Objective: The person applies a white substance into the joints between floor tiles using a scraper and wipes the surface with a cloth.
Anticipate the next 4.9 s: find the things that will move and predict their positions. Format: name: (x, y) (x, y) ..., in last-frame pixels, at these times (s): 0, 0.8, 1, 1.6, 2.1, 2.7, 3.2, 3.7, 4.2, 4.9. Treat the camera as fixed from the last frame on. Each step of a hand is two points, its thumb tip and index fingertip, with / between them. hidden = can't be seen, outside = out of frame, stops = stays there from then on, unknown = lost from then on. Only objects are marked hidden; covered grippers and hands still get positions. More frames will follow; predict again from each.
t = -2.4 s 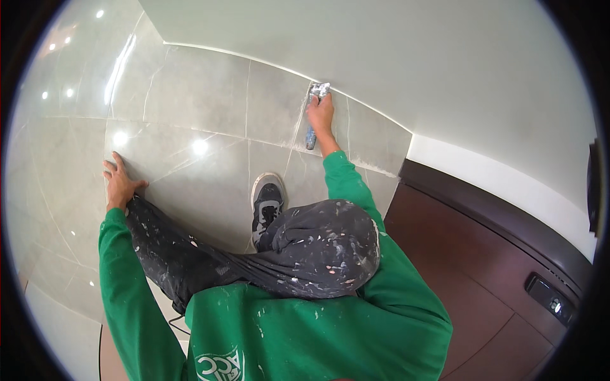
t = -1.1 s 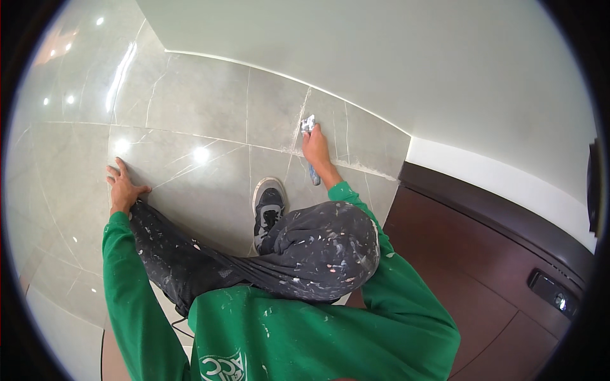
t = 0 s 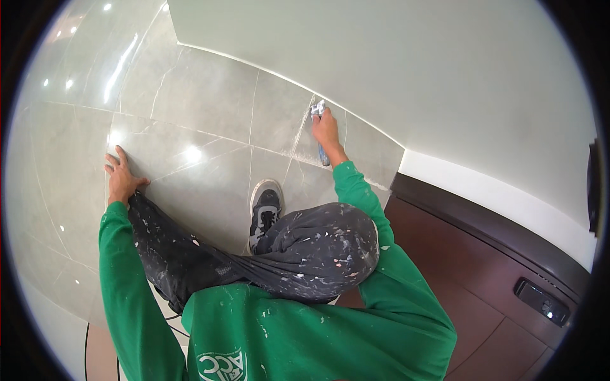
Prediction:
blue-handled scraper with white residue: (318, 120) (306, 155) (304, 161) (319, 121) (312, 146) (315, 139) (302, 172) (217, 104) (152, 54) (142, 50)
right hand: (315, 116)/(322, 115) (302, 153)/(310, 148) (299, 162)/(307, 155) (316, 119)/(323, 117) (310, 141)/(316, 138) (310, 136)/(317, 134) (299, 167)/(306, 163) (218, 108)/(220, 96) (150, 61)/(153, 50) (141, 58)/(142, 46)

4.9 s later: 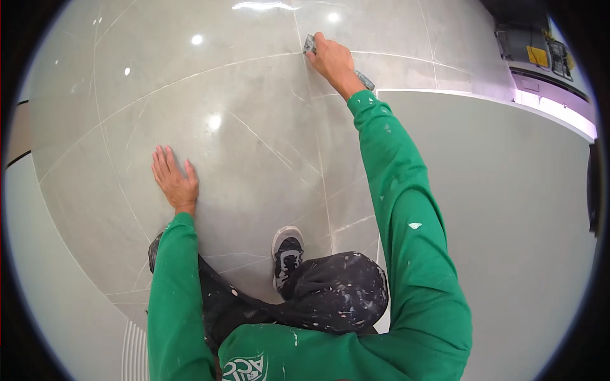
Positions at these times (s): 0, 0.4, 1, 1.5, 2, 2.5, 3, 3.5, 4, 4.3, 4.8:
blue-handled scraper with white residue: (316, 50) (319, 54) (333, 87) (316, 29) (314, 29) (313, 27) (316, 47) (326, 113) (328, 143) (331, 167) (335, 203)
left hand: (185, 163)/(167, 148) (182, 155)/(163, 138) (175, 139)/(156, 123) (175, 142)/(156, 125) (176, 144)/(156, 126) (177, 145)/(158, 127) (176, 144)/(157, 127) stops
right hand: (308, 54)/(320, 46) (315, 59)/(325, 50) (326, 91)/(340, 86) (309, 33)/(323, 27) (312, 34)/(323, 24) (310, 31)/(320, 24) (315, 53)/(325, 46) (323, 119)/(333, 112) (326, 150)/(334, 144) (330, 171)/(338, 167) (333, 209)/(341, 206)

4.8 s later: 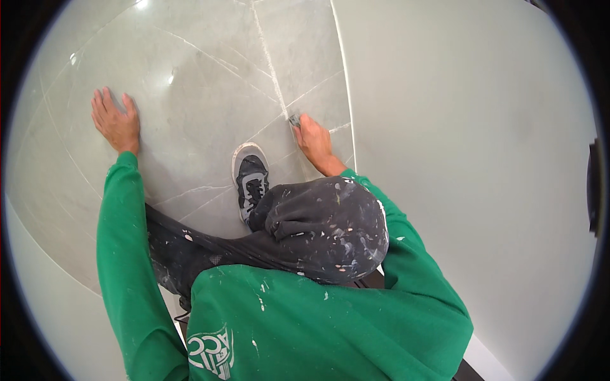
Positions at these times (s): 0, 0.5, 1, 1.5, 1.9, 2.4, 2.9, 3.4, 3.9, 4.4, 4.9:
blue-handled scraper with white residue: (296, 123) (302, 146) (309, 146) outside outside outside (291, 100) (307, 159) (314, 105) (142, 47) (66, 66)
right hand: (295, 128)/(303, 124) (302, 149)/(308, 145) (306, 150)/(314, 144) outside outside (263, 5)/outside (292, 106)/(300, 103) (306, 164)/(313, 159) (304, 105)/(317, 96) (136, 60)/(148, 37) (63, 74)/(70, 56)

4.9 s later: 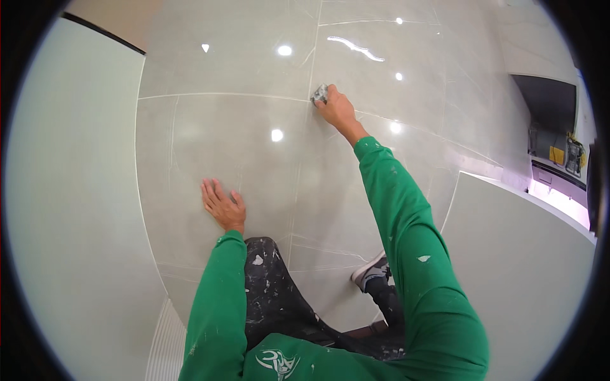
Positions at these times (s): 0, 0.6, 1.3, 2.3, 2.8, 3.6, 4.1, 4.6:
blue-handled scraper with white residue: (321, 97) (321, 96) (317, 116) (317, 102) (310, 155) (305, 236) (306, 255) (338, 117)
left hand: (231, 190)/(213, 178) (233, 189)/(214, 176) (233, 191)/(215, 178) (233, 192)/(215, 180) (233, 192)/(215, 180) (230, 166)/(221, 150) (226, 169)/(218, 153) (227, 172)/(219, 156)
right hand: (316, 101)/(328, 93) (318, 101)/(327, 94) (315, 121)/(326, 114) (317, 108)/(326, 101) (309, 162)/(318, 158) (302, 239)/(310, 238) (303, 255)/(313, 252) (332, 119)/(346, 116)

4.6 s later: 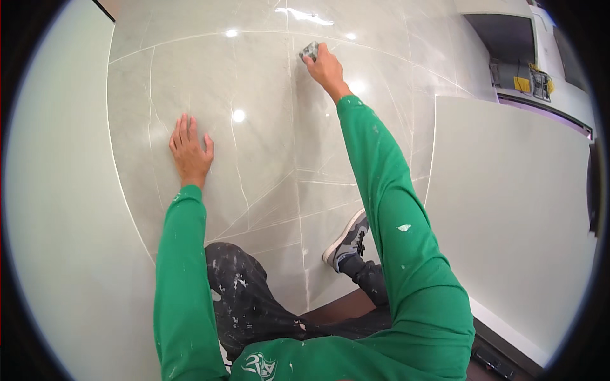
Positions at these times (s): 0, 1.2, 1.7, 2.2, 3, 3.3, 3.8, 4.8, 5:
blue-handled scraper with white residue: (311, 54) (299, 99) (302, 177) (304, 214) (349, 225) (348, 211) (352, 208) (294, 228) (295, 227)
left hand: (204, 133)/(193, 116) (204, 134)/(193, 117) (202, 131)/(192, 114) (203, 129)/(192, 113) (196, 123)/(184, 108) unknown
right hand: (305, 57)/(318, 52) (298, 106)/(306, 100) (302, 184)/(310, 180) (303, 219)/(310, 215) (347, 212)/(351, 215) (349, 200)/(353, 204) (354, 197)/(360, 202) (296, 219)/(307, 221) (293, 219)/(304, 222)

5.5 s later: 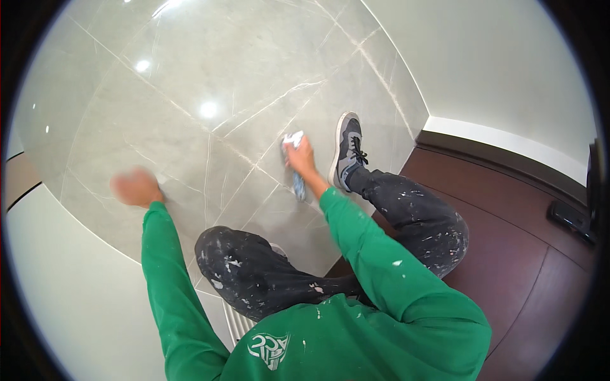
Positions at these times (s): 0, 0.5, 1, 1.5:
blue-handled scraper with white residue: (294, 154) (324, 108) (290, 149) (264, 180)
right hand: (286, 143)/(294, 142) (318, 97)/(328, 97) (284, 141)/(297, 137) (260, 173)/(272, 167)

